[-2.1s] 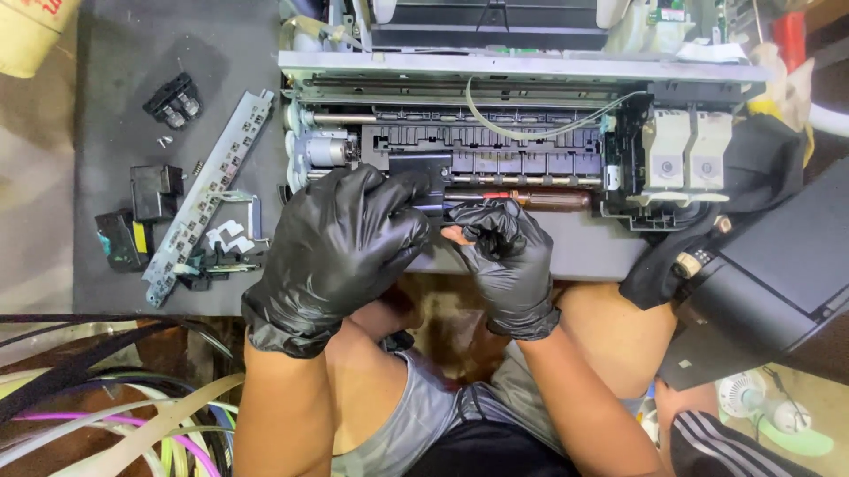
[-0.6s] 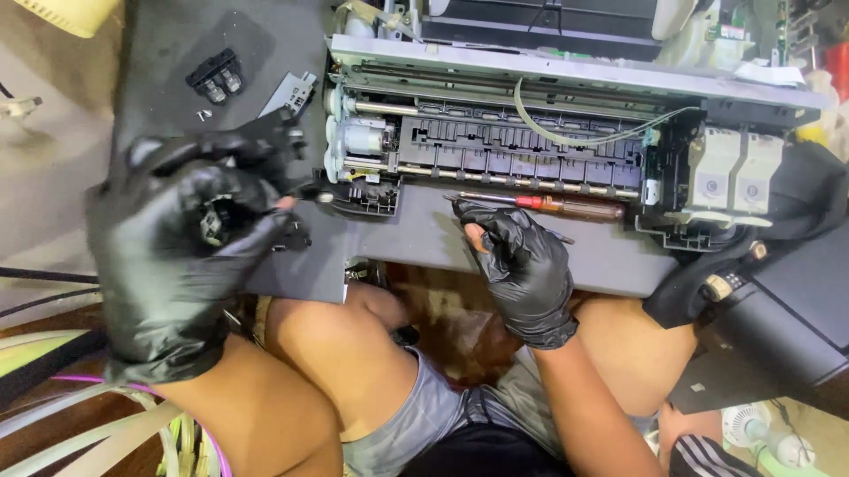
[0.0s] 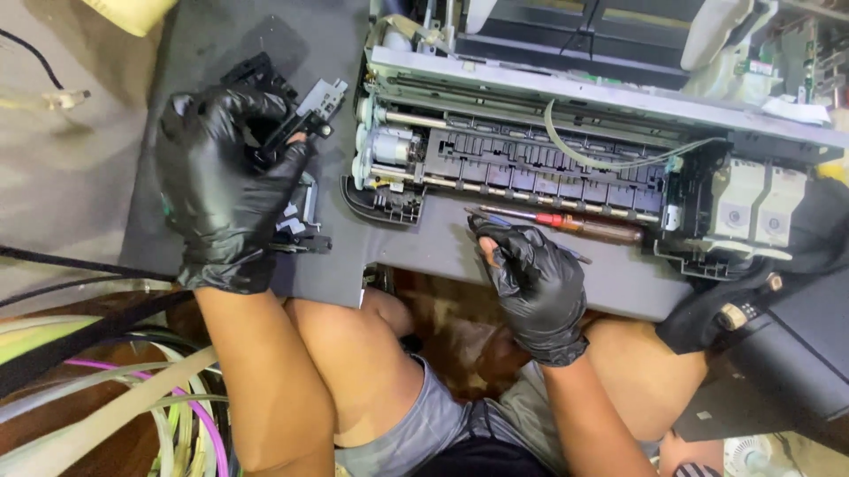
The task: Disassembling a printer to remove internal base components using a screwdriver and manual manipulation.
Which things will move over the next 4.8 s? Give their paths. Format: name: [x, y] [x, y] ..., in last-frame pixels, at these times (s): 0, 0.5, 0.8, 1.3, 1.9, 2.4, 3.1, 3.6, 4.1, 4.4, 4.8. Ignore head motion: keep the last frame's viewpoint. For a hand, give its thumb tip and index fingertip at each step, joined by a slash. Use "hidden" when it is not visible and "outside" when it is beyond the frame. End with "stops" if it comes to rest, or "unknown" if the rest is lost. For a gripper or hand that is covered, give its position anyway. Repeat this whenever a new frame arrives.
black plastic printer bracket with flat rectangular plate: [275, 129] [280, 111] [275, 112] [286, 114] stops
left hand: [293, 141]/[270, 116] [307, 149]/[275, 91] [300, 135]/[279, 103] [336, 128]/[314, 117] [278, 205]/[266, 183] [341, 187]/[358, 121] [344, 179]/[348, 144] [360, 164]/[349, 146] [341, 162]/[340, 131] [352, 157]/[354, 132] [348, 154]/[350, 117]
right hand: [483, 239]/[485, 229] [482, 236]/[491, 250] [481, 228]/[489, 236] [477, 218]/[482, 223] [461, 164]/[448, 148] [462, 195]/[456, 163] [451, 184]/[453, 155] [453, 184]/[455, 153] [439, 196]/[435, 154] [438, 199]/[427, 162] [435, 206]/[431, 181]

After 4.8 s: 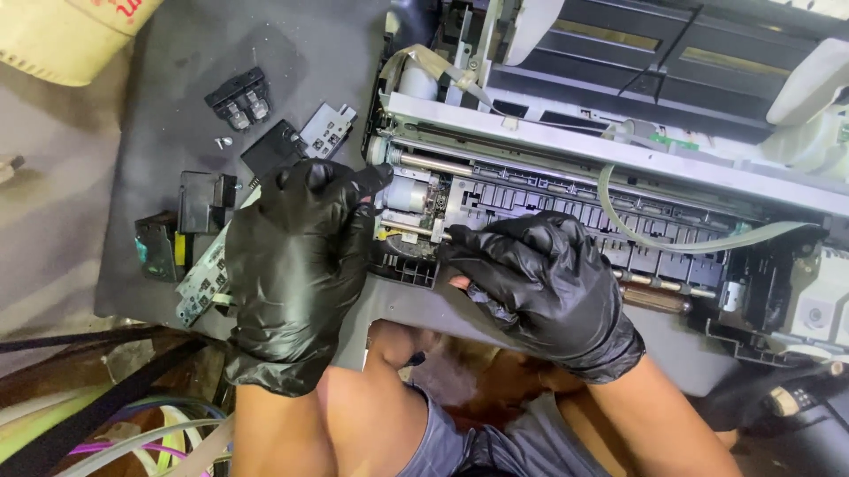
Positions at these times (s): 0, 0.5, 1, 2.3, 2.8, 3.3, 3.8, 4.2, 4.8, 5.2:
left hand: [355, 215]/[359, 175] [342, 212]/[305, 213] [314, 216]/[274, 237] [347, 236]/[313, 198] [369, 246]/[345, 175] [437, 233]/[391, 189] [460, 271]/[504, 242] [482, 300]/[483, 272] [497, 314]/[473, 311] [482, 312]/[477, 282]
right hand: [457, 279]/[455, 255] [465, 266]/[464, 232] [469, 255]/[463, 213] [470, 256]/[452, 208] [475, 254]/[452, 206] [485, 270]/[468, 231] [516, 337]/[513, 330] [547, 333]/[530, 328] [553, 303]/[537, 298] [547, 312]/[535, 306]

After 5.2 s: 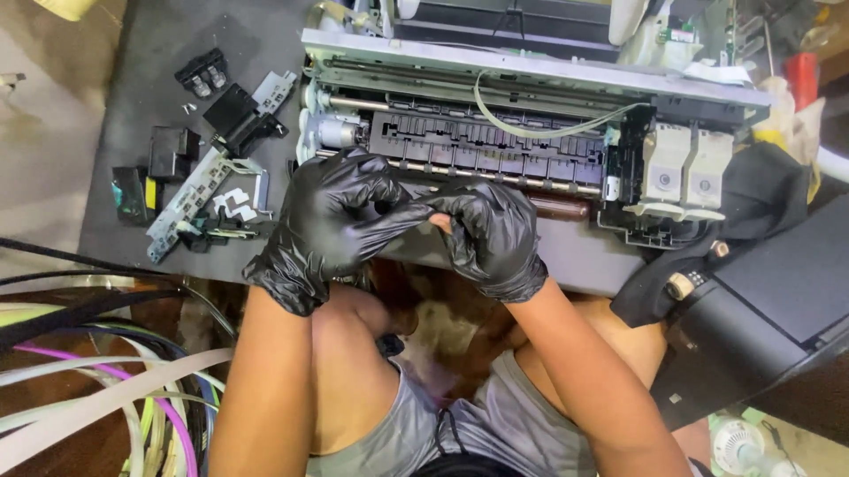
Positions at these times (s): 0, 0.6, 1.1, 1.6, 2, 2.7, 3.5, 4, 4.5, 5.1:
left hand: [396, 209]/[383, 175] [388, 209]/[384, 174] [394, 209]/[360, 149] [382, 177]/[351, 146] [392, 192]/[361, 157] [394, 193]/[366, 182] [357, 188]/[365, 165] [275, 122]/[254, 130] [292, 150]/[257, 126] [354, 178]/[348, 156]
right hand: [435, 184]/[429, 185] [432, 195]/[428, 195] [436, 204]/[435, 201] [436, 212]/[435, 207] [435, 215]/[433, 214] [485, 199]/[481, 221] [436, 216]/[447, 187] [428, 211]/[431, 195] [435, 207]/[434, 194] [457, 210]/[465, 187]

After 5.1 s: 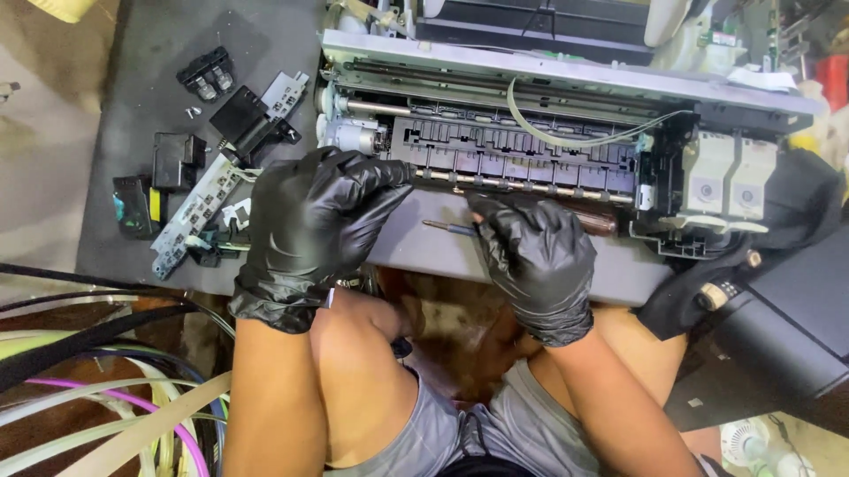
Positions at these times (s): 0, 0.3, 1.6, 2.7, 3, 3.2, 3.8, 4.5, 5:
left hand: [392, 190]/[388, 168] [407, 194]/[410, 176] [468, 231]/[469, 190] [500, 232]/[513, 212] [494, 232]/[497, 217] [487, 240]/[477, 221] [484, 229]/[472, 218] [480, 232]/[468, 222] [479, 236]/[465, 227]
right hand: [494, 223]/[501, 198] [490, 208]/[490, 187] [504, 227]/[498, 224] [697, 317]/[699, 291] [732, 317]/[747, 275] [723, 316]/[737, 271] [731, 292]/[728, 268] [730, 281]/[691, 310] [722, 326]/[695, 279]

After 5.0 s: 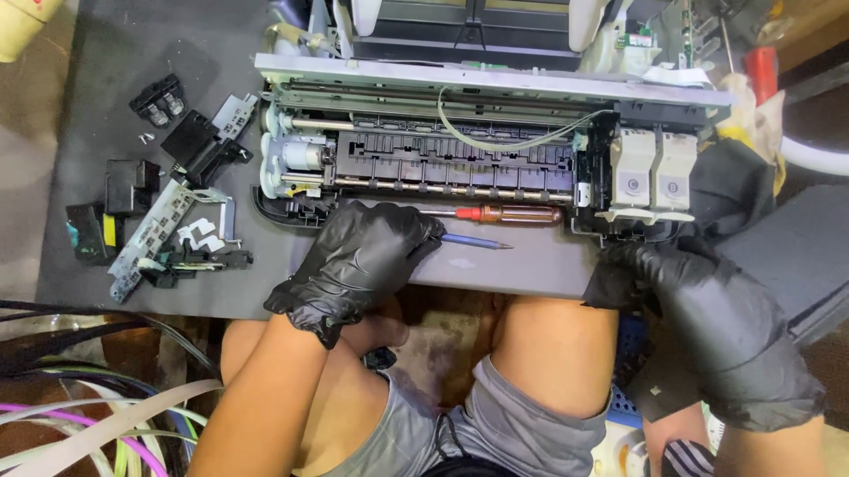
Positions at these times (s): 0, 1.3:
right hand: [658, 305]/[630, 263] [662, 312]/[661, 271]

